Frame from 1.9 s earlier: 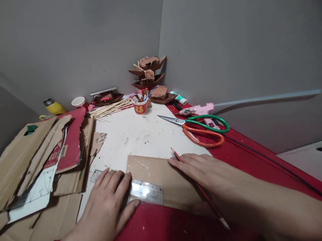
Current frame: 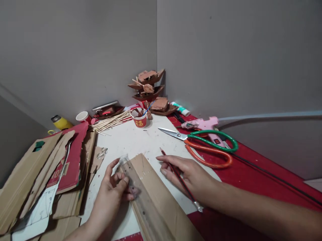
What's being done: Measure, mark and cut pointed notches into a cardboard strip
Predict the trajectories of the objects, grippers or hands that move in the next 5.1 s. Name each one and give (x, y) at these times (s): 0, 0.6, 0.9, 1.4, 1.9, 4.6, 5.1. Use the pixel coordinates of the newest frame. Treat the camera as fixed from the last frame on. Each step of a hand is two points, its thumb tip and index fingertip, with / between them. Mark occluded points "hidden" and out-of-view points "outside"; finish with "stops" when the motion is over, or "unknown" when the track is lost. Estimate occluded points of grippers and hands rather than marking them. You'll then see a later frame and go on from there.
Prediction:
clear plastic ruler: (142, 199) (150, 189) (148, 191) (150, 186) (147, 183) (146, 186) (146, 186)
red and black pencil: (180, 179) (184, 185) (182, 186) (176, 190) (164, 189) hidden (176, 188)
left hand: (131, 172)/(119, 160) (142, 201)/(142, 174) (137, 205)/(140, 175) (140, 210)/(140, 172) (145, 213)/(141, 174) (139, 203)/(147, 181) (134, 197)/(146, 180)
right hand: (163, 170)/(156, 163) (164, 171)/(155, 168) (166, 176)/(160, 176) (164, 189)/(156, 179) (158, 204)/(151, 195) unknown

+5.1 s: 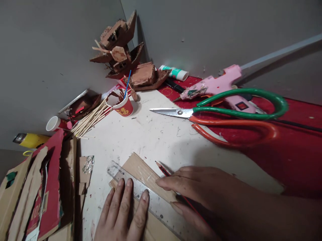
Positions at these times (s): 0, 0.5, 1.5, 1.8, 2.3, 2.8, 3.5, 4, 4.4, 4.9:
clear plastic ruler: (148, 200) (151, 202) (146, 195) (146, 194) (146, 195) (148, 196) (147, 198) (147, 198) (147, 195) (146, 195)
red and black pencil: (190, 204) (172, 185) (146, 160) (144, 160) (145, 159) (146, 171) (150, 150) (145, 155) (143, 157) (141, 157)
left hand: (138, 217)/(146, 196) outside/(147, 194) outside/(146, 194) outside/(144, 193) outside/(146, 195) outside/(146, 196) outside/(145, 197) outside/(144, 196) outside/(145, 193) outside/(144, 194)

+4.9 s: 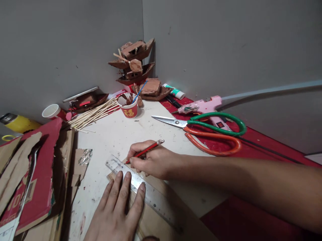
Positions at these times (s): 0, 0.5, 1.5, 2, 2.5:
clear plastic ruler: (142, 189) (142, 189) (141, 199) (133, 202) (136, 200)
red and black pencil: (144, 152) (147, 155) (189, 167) (161, 206) (188, 196)
left hand: (152, 233)/(142, 186) (153, 236)/(142, 187) (149, 239)/(141, 194) (126, 200)/(117, 171) (124, 201)/(112, 189)
right hand: (133, 161)/(131, 166) (143, 171)/(145, 174) (149, 172)/(144, 177) (162, 232)/(149, 221) (172, 193)/(160, 191)

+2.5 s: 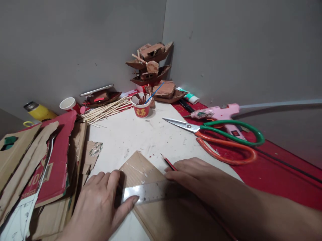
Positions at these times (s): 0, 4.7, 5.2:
clear plastic ruler: (143, 193) (129, 192) (132, 192)
left hand: (130, 193)/(120, 180) (122, 185)/(122, 189) (128, 193)/(127, 165)
right hand: (179, 192)/(167, 189) (177, 181)/(177, 191) unknown

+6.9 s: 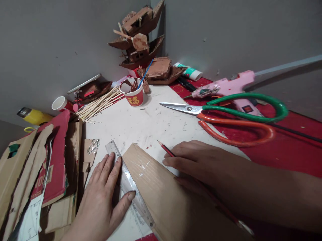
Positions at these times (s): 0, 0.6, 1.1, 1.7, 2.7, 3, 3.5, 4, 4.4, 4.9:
red and black pencil: (204, 187) (202, 184) (203, 184) (203, 183) (165, 154) (163, 154) (161, 157) (154, 160) (152, 160) (151, 161)

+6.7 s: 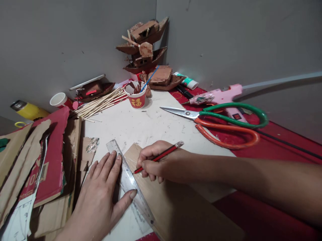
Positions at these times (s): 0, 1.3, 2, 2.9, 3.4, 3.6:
red and black pencil: (158, 158) (154, 154) (154, 156) (157, 156) (157, 158) (158, 149)
right hand: (141, 170)/(140, 172) (134, 159)/(126, 157) (136, 161)/(127, 162) (142, 169)/(139, 173) (146, 172)/(143, 177) (143, 162)/(140, 165)

